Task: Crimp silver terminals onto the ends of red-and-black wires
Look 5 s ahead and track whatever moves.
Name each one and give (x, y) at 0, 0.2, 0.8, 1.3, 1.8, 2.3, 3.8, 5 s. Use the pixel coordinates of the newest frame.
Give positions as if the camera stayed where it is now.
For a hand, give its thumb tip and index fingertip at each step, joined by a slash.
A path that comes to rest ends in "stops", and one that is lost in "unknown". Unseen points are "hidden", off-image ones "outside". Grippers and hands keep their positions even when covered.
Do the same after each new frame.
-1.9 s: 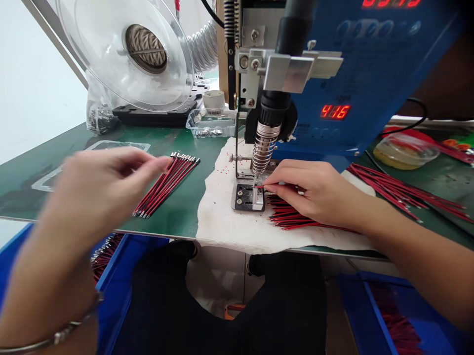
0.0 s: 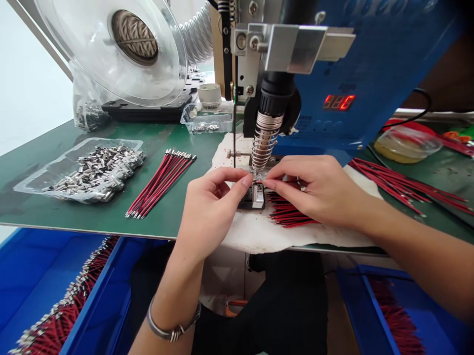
left hand: (254, 177)/(249, 181) (253, 178)/(250, 180) (253, 178)/(249, 179) (253, 178)/(249, 179) (253, 177)/(249, 180) (253, 178)/(249, 181) (252, 178)/(249, 182) (238, 168)/(240, 190)

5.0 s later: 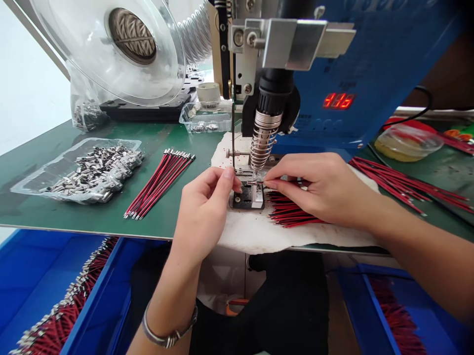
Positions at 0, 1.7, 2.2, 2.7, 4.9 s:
red-and-black wire: (289, 182) (288, 183) (311, 210) (182, 170) hidden
red-and-black wire: hidden hidden hidden (299, 181) (288, 182)
small silver terminal: (250, 183) (250, 183) (265, 206) (175, 110) hidden
right hand: (272, 183)/(265, 191) (272, 184)/(266, 187) (285, 218)/(293, 219) (285, 178)/(279, 183) (271, 184)/(268, 187)

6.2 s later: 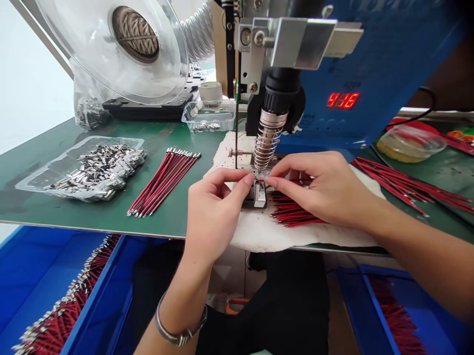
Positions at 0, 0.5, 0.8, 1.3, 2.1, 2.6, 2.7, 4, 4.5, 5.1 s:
left hand: (255, 176)/(252, 179) (254, 177)/(252, 180) (254, 176)/(251, 180) (254, 177)/(251, 180) (254, 177)/(250, 181) (254, 177)/(251, 182) (254, 177)/(251, 182) (241, 165)/(243, 190) (244, 168)/(242, 196) (242, 169)/(241, 195)

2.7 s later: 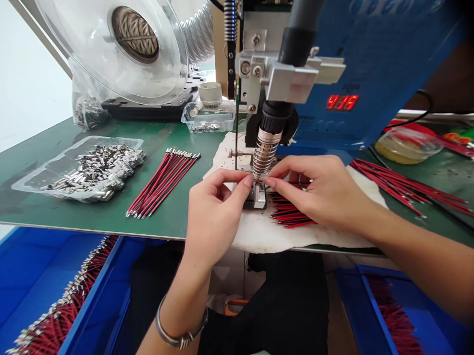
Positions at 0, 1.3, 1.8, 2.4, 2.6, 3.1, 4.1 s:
red-and-black wire: (292, 181) (291, 182) (290, 183) (291, 182) (291, 182) (291, 182) (210, 184)
small silver terminal: (255, 179) (250, 184) (250, 184) (251, 183) (251, 183) (251, 183) (193, 126)
left hand: (254, 178)/(251, 183) (241, 166)/(243, 191) (244, 170)/(242, 197) (243, 170)/(241, 196) (243, 171)/(242, 197) (244, 170)/(242, 197) (217, 181)/(226, 185)
right hand: (267, 183)/(269, 186) (275, 183)/(268, 189) (276, 182)/(269, 191) (277, 182)/(270, 193) (276, 182)/(269, 192) (275, 183)/(270, 190) (289, 181)/(289, 185)

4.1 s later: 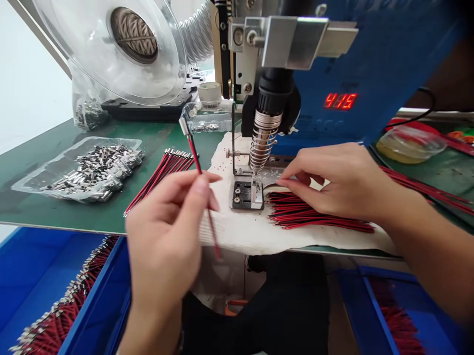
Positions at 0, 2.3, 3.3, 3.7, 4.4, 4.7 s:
red-and-black wire: (203, 185) (169, 190) stops
red-and-black wire: (298, 182) (287, 182) stops
small silver terminal: (184, 126) (193, 157) stops
small silver terminal: hidden hidden (252, 179) (253, 181) (240, 187) (240, 186)
right hand: (286, 182)/(286, 185) (268, 183)/(265, 187) (266, 184)/(268, 190) stops

